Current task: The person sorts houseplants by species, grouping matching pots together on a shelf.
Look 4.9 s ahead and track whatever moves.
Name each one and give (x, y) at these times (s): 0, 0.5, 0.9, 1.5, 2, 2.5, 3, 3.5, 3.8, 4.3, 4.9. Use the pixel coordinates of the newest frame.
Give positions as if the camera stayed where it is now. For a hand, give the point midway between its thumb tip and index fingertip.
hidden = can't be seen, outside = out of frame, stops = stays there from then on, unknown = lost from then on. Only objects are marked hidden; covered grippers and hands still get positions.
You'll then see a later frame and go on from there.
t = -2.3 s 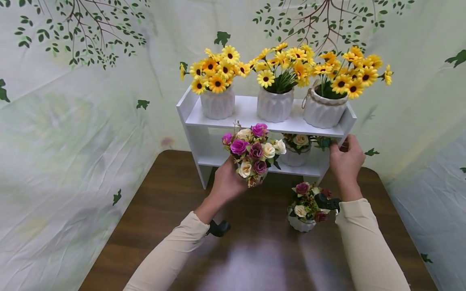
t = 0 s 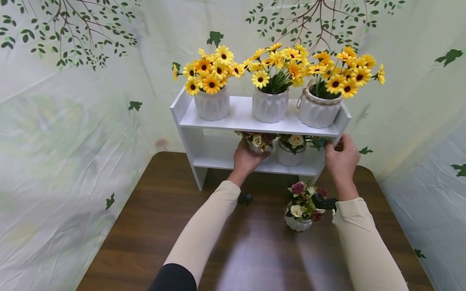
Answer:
white pot of mauve and white roses: (301, 209) (301, 209) (301, 209) (303, 206) (305, 207) (304, 207) (291, 213) (260, 210) (250, 208) (218, 185) (207, 154)
left hand: (252, 143) (249, 168) (277, 207) (290, 210) (293, 212) (292, 213) (280, 219) (252, 220) (242, 219) (214, 195) (205, 168)

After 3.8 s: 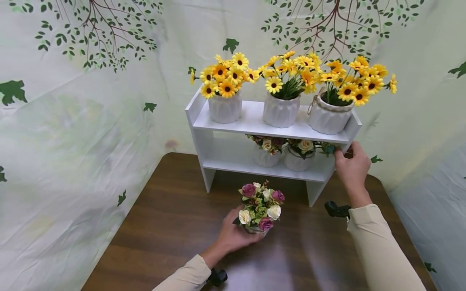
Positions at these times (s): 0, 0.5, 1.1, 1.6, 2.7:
white pot of mauve and white roses: (258, 210) (229, 185) (220, 154) (221, 152) (224, 146)
left hand: (249, 221) (223, 195) (216, 169) (220, 165) (219, 150)

